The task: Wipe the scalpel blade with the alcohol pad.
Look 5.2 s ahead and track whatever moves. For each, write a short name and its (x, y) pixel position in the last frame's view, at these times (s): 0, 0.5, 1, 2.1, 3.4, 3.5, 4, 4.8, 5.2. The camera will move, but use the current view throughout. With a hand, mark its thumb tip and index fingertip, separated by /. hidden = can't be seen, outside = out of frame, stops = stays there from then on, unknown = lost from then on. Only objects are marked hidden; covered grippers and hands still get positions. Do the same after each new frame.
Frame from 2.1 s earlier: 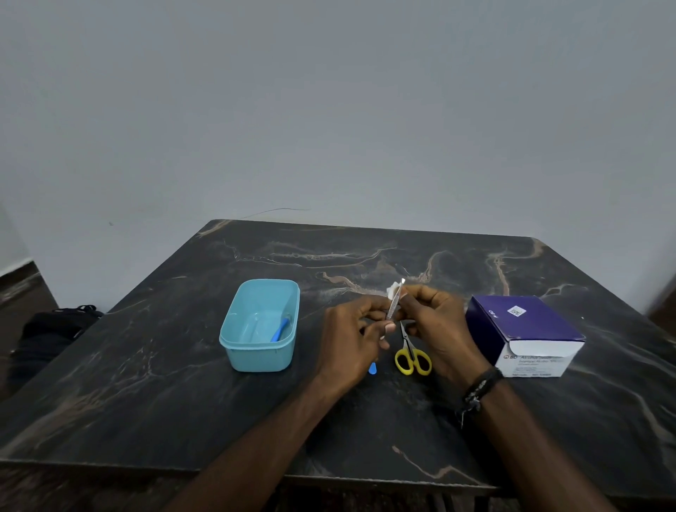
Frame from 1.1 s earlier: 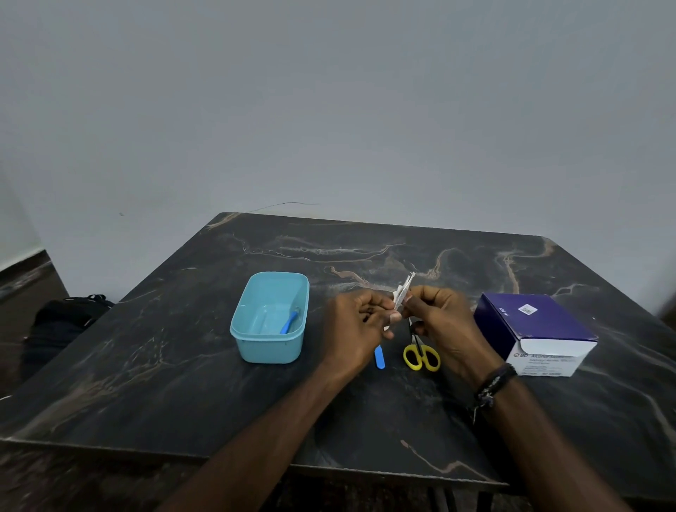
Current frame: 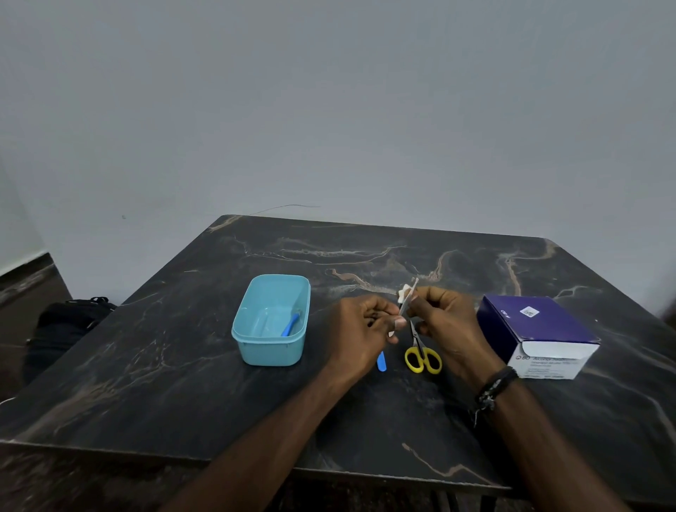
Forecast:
white alcohol pad: (405, 293) (414, 288) (401, 297) (414, 287) (400, 296) (399, 298) (398, 300) (399, 302) (423, 284)
right hand: (408, 296)/(400, 304) (413, 289)/(404, 292) (406, 299)/(399, 306) (416, 284)/(412, 295) (402, 295)/(396, 307) (403, 297)/(397, 309) (402, 301)/(394, 311) (403, 301)/(395, 313) (424, 281)/(416, 287)

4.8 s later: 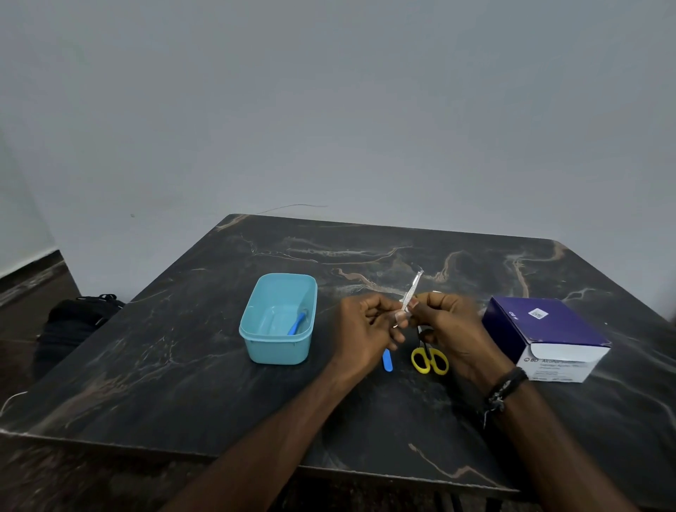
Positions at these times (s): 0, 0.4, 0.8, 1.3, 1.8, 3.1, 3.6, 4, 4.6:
silver metal tweezers: (408, 298) (420, 308) (412, 300) (408, 297) (411, 297) (403, 294) (404, 300) (410, 307) (412, 307)
white alcohol pad: (406, 302) (431, 285) (410, 297) (406, 299) (431, 283) (411, 291) (402, 300) (416, 290) (419, 289)
left hand: (398, 311)/(405, 311) (408, 320)/(414, 322) (400, 313)/(405, 314) (401, 312)/(403, 311) (397, 303)/(403, 298) (404, 305)/(397, 281) (405, 310)/(393, 281) (411, 317)/(402, 286) (412, 318)/(402, 287)
right hand: (410, 301)/(402, 313) (431, 282)/(423, 288) (415, 298)/(408, 307) (408, 298)/(402, 309) (428, 283)/(421, 289) (414, 290)/(406, 290) (404, 296)/(398, 307) (415, 288)/(407, 298) (418, 287)/(408, 298)

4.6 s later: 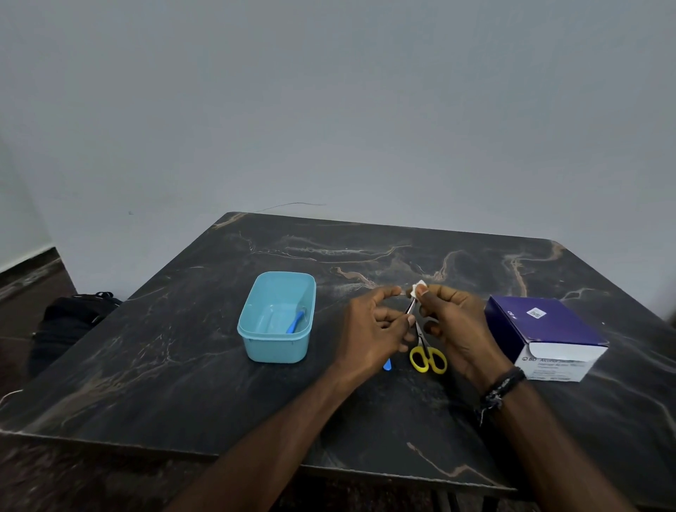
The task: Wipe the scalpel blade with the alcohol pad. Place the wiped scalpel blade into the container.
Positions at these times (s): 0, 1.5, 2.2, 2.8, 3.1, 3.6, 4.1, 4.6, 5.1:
silver metal tweezers: (411, 306) (404, 304) (391, 293) (388, 296) (388, 297) (389, 294) (390, 294) (299, 261) (285, 292)
white alcohol pad: (418, 288) (403, 302) (413, 295) (395, 310) (388, 321) (389, 314) (391, 312) (406, 291) (409, 292)
left hand: (411, 317)/(401, 286) (404, 309)/(400, 294) (388, 285)/(376, 276) (396, 284)/(396, 285) (394, 286)/(394, 286) (395, 284)/(396, 292) (396, 285)/(396, 294) (308, 246)/(284, 272) (290, 315)/(271, 291)
right hand: (417, 287)/(407, 298) (402, 298)/(397, 317) (413, 292)/(406, 305) (393, 308)/(389, 318) (384, 318)/(380, 329) (390, 310)/(384, 316) (393, 306)/(387, 311) (407, 289)/(402, 297) (409, 288)/(405, 299)

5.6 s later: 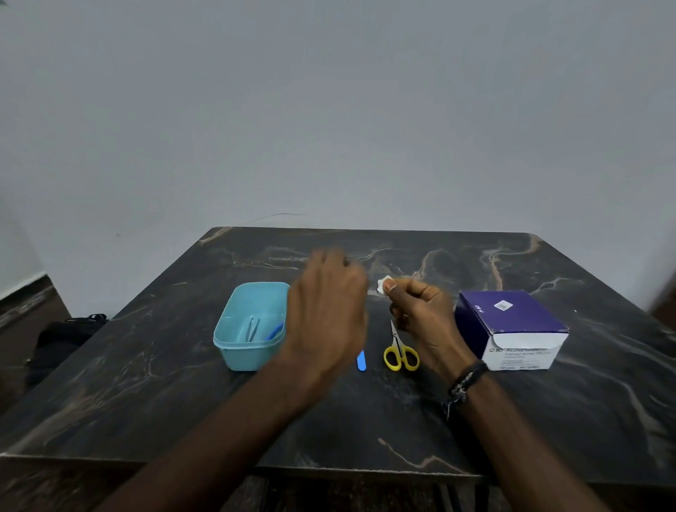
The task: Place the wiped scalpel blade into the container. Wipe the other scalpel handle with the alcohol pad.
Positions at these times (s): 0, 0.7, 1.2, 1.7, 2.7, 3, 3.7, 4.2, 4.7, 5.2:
white alcohol pad: (384, 285) (389, 283) (392, 283) (387, 286) (381, 291) (390, 283) (386, 286) (400, 278) stops
blue-handled metal blade (nail file): (361, 357) (355, 351) (373, 293) (372, 284) (381, 294) (386, 295) (383, 296) (388, 301) stops
left hand: (354, 281)/(351, 287) (357, 344)/(348, 337) (374, 296)/(368, 296) (372, 298)/(366, 288) (377, 308)/(373, 299) (380, 312)/(375, 302) (380, 312)/(375, 303) (383, 317)/(379, 309) stops
right hand: (385, 282)/(378, 288) (390, 280)/(384, 285) (395, 280)/(388, 278) (390, 285)/(382, 280) (381, 292)/(376, 300) (390, 283)/(384, 288) (386, 288)/(381, 292) (398, 279)/(394, 279) stops

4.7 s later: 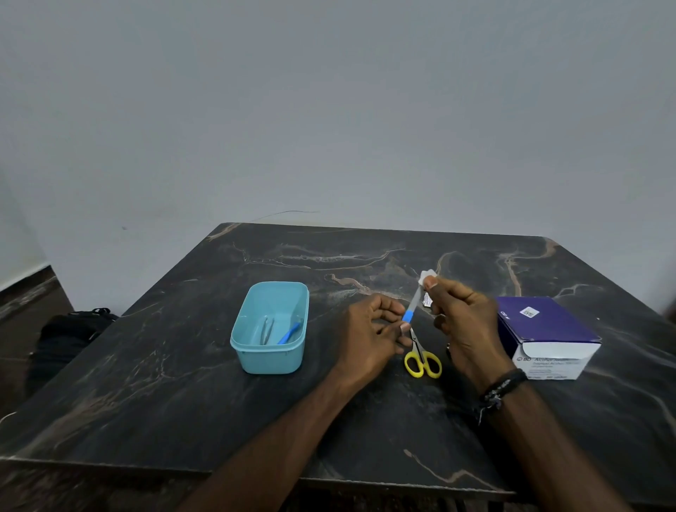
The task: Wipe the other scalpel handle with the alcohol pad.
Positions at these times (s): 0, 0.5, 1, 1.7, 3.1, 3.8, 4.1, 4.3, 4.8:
white alcohol pad: (428, 279) (424, 280) (407, 296) (384, 317) (403, 296) (408, 294) (401, 302) (413, 290) (402, 300)
blue-handled metal blade (nail file): (412, 307) (409, 305) (379, 287) (367, 284) (402, 303) (404, 310) (401, 306) (405, 315) (402, 306)
left hand: (406, 323)/(403, 313) (402, 319)/(402, 310) (357, 278)/(355, 267) (366, 279)/(363, 267) (398, 312)/(400, 277) (402, 318)/(406, 280) (399, 315)/(396, 275) (405, 321)/(402, 278) (399, 315)/(393, 273)
right hand: (426, 279)/(422, 277) (424, 281)/(418, 281) (405, 295)/(399, 303) (385, 315)/(380, 318) (405, 296)/(396, 299) (408, 296)/(402, 301) (401, 302)/(395, 311) (411, 294)/(405, 300) (401, 301)/(396, 312)

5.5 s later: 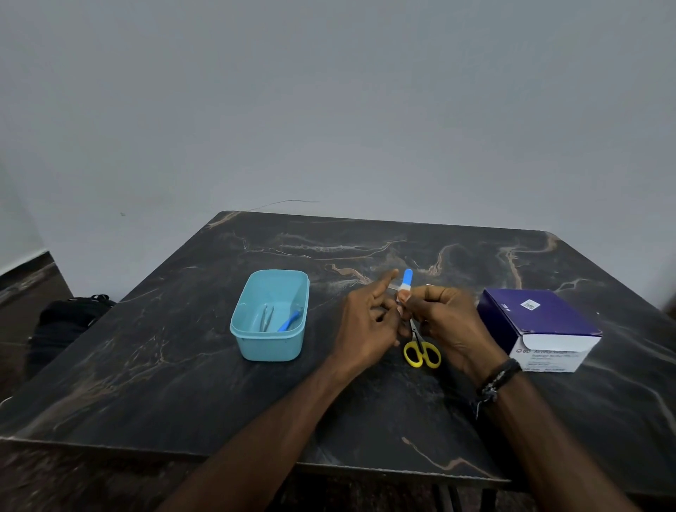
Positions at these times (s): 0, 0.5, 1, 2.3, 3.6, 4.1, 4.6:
white alcohol pad: (404, 291) (401, 292) (426, 276) (391, 307) (431, 273) (404, 290) (393, 300)
blue-handled metal blade (nail file): (404, 297) (401, 297) (408, 303) (388, 292) (418, 300) (382, 279) (374, 274)
left hand: (400, 306)/(395, 264) (399, 304)/(394, 264) (398, 312)/(391, 273) (387, 285)/(388, 289) (412, 320)/(411, 309) (381, 274)/(380, 277) (373, 267)/(372, 268)
right hand: (403, 292)/(397, 304) (397, 293)/(394, 305) (421, 277)/(416, 285) (389, 310)/(386, 315) (429, 269)/(420, 275) (400, 291)/(396, 301) (392, 299)/(386, 307)

